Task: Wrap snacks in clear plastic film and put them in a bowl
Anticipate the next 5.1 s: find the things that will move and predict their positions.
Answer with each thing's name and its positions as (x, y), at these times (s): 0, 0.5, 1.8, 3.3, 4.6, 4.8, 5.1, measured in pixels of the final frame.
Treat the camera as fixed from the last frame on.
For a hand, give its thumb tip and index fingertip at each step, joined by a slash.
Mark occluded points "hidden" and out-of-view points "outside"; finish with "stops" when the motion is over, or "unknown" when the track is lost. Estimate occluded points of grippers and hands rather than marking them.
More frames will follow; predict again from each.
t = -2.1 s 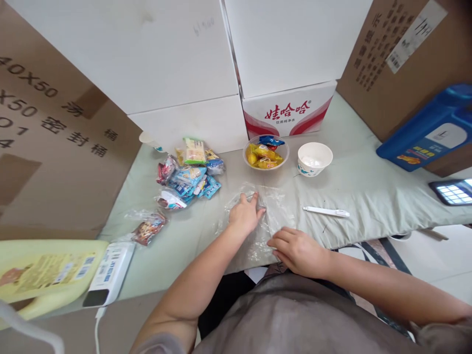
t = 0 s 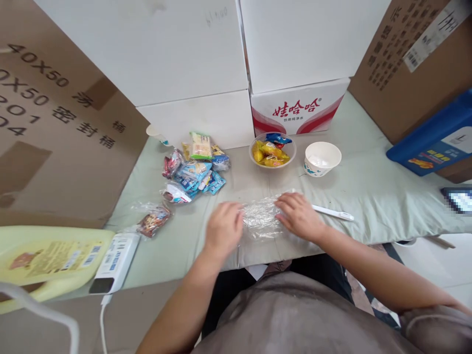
clear plastic film sheet: (261, 217) (260, 221) (261, 213) (267, 214) (271, 211) (271, 211) (279, 208)
left hand: (241, 213)/(242, 205) (229, 239)/(224, 221) (258, 227)/(254, 206) (255, 210)/(263, 208) (267, 215)/(271, 198) (264, 215)/(271, 212) (262, 214)/(269, 217)
right hand: (278, 215)/(275, 202) (293, 239)/(291, 213) (268, 236)/(264, 208) (267, 203)/(262, 194) (270, 202)/(274, 201) (269, 203)/(273, 202) (286, 187)/(284, 186)

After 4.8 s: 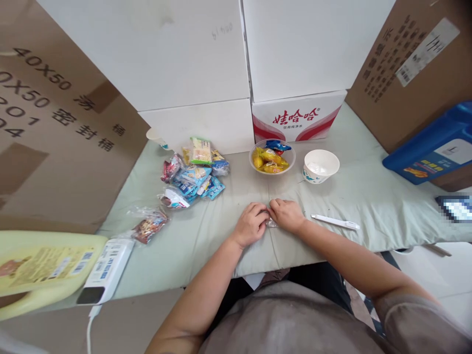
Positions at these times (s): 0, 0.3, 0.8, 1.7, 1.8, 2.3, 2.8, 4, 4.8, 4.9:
clear plastic film sheet: (270, 217) (278, 214) (282, 196) hidden hidden hidden hidden hidden hidden hidden
clear plastic film sheet: (201, 151) (201, 151) (201, 151) (201, 151) (200, 152) (219, 163) (277, 222) (270, 223) (271, 241) (270, 237)
pair of green-edged snack packs: (201, 151) (201, 151) (201, 151) (201, 151) (200, 152) (219, 163) (277, 221) (270, 222) (276, 233) (277, 233)
white utility knife: (336, 222) (336, 222) (336, 222) (336, 222) (336, 222) (332, 222) (318, 218) (332, 217) stops
left hand: (263, 221)/(270, 219) (262, 220)/(269, 223) (253, 212)/(259, 211) (199, 163)/(191, 161) (197, 156)/(184, 156) (211, 174)/(211, 164) (267, 240)/(271, 239) (231, 233)/(232, 233) (260, 271)/(269, 272) (262, 254)/(273, 253)
right hand: (268, 209)/(272, 208) (285, 194)/(283, 192) (286, 198)/(281, 197) (335, 192)/(333, 191) (335, 213)/(333, 209) (330, 227)/(328, 217) (318, 221)/(312, 215) (317, 219)/(315, 219) (319, 255)/(307, 260) (310, 259)/(295, 261)

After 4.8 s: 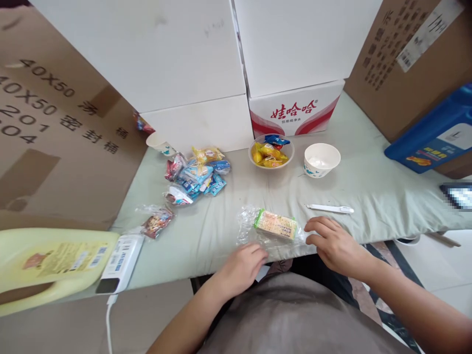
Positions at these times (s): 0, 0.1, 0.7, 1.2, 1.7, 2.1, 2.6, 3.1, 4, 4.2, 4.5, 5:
clear plastic film sheet: (271, 232) (270, 229) (276, 232) (274, 237) (274, 239) (270, 236) (270, 237) (277, 236) (281, 231) (276, 229) (275, 234) (266, 234)
pair of green-edged snack packs: (276, 225) (277, 225) (273, 214) (273, 209) (276, 200) (252, 146) (279, 141) (281, 147) stops
left hand: (262, 261)/(270, 262) (263, 245)/(274, 244) (262, 200)/(259, 192) (274, 226)/(278, 208) (270, 208)/(278, 191) (250, 157)/(255, 136) (299, 154)/(299, 153) (276, 203)/(275, 197) (244, 264)/(254, 260) (243, 257)/(251, 254) (238, 236)/(242, 238) (229, 235)/(228, 230)
right hand: (318, 244)/(307, 250) (309, 248)/(295, 250) (287, 261)/(286, 256) (297, 218)/(291, 213) (297, 218)/(291, 215) (298, 218)/(291, 214) (298, 217)/(291, 214) (296, 218)/(291, 213) (317, 234)/(308, 215) (323, 276)/(305, 242) (316, 244)/(308, 244) (297, 214)/(296, 203)

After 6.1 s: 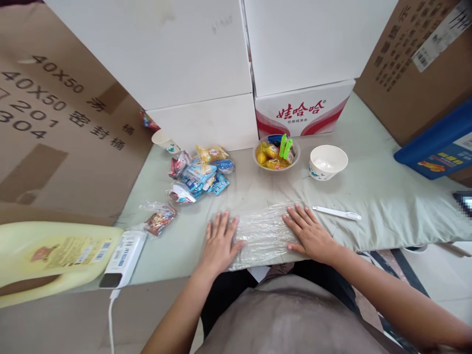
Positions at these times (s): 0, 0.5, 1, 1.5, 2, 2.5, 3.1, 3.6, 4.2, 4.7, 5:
clear plastic film sheet: (263, 234) (273, 238) (271, 226) (273, 225) (291, 248) (279, 223) (279, 223) (281, 225) (278, 222) (282, 218) (276, 217)
left hand: (244, 240)/(241, 219) (236, 258)/(240, 260) (235, 222)/(234, 218) (266, 248)/(261, 222) (285, 247)/(287, 237) (270, 243)/(274, 229) (270, 217)/(270, 218) (275, 224)/(280, 219) (271, 226)/(277, 202) (277, 226)/(278, 223) (277, 225)/(277, 218)
right hand: (286, 245)/(282, 217) (317, 256)/(310, 256) (305, 216)/(304, 212) (290, 254)/(288, 219) (323, 271)/(310, 270) (287, 214)/(280, 206) (281, 201)/(277, 192) (281, 266)/(276, 240) (280, 215)/(276, 213) (287, 204)/(287, 204) (283, 223)/(277, 219)

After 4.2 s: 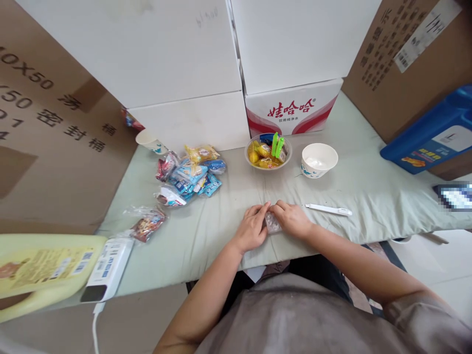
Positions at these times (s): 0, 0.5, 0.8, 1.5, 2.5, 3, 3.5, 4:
pair of green-edged snack packs: (278, 147) (278, 147) (278, 147) (278, 147) (301, 153) (363, 142) (371, 139) (429, 153)
clear bowl of yellow and blue snacks: (268, 153) (268, 153) (268, 153) (268, 153) (287, 161) (337, 149) (338, 149) (384, 163)
white paper bowl with teal print: (319, 160) (319, 160) (319, 160) (319, 160) (319, 143) (367, 132) (369, 130) (366, 134)
left hand: (265, 226)/(271, 202) (272, 225)/(272, 223) (272, 225)/(272, 218) (259, 215)/(263, 214) stops
right hand: (274, 214)/(270, 212) (281, 203)/(281, 203) (277, 223)/(271, 219) (314, 174)/(312, 171) (307, 153)/(308, 144) (379, 146)/(378, 140) (335, 169)/(337, 164) (388, 185)/(384, 182)

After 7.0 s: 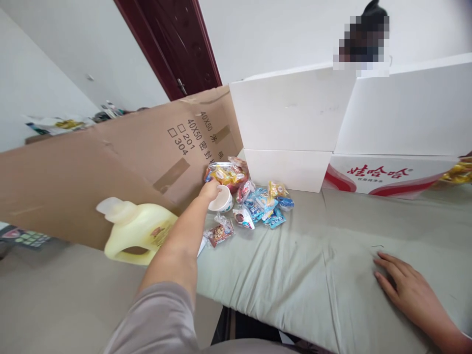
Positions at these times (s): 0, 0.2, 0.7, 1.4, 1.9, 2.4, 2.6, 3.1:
white paper bowl with teal print: (221, 200) (217, 199) (204, 205) (287, 310) (303, 342) outside (433, 313) (446, 250)
red basket of wrapped snacks: (226, 175) (225, 175) (215, 174) (304, 244) (309, 253) (316, 259) stops
pink snack wrapped in film: (237, 163) (238, 165) (232, 158) (342, 221) (373, 242) (373, 242) (373, 242) (347, 229)
left hand: (223, 188)/(221, 185) (216, 188)/(216, 189) (202, 189)/(204, 192) (278, 268)/(286, 271) (291, 290)/(296, 290) (347, 317)/(347, 311) (352, 234)/(339, 219) (366, 227)/(350, 204)
right hand: (376, 275)/(374, 261) (376, 274)/(374, 261) (376, 273)/(373, 261) (361, 276)/(355, 254) outside/(354, 319) outside (451, 344)/(454, 340) (456, 278)/(471, 261)

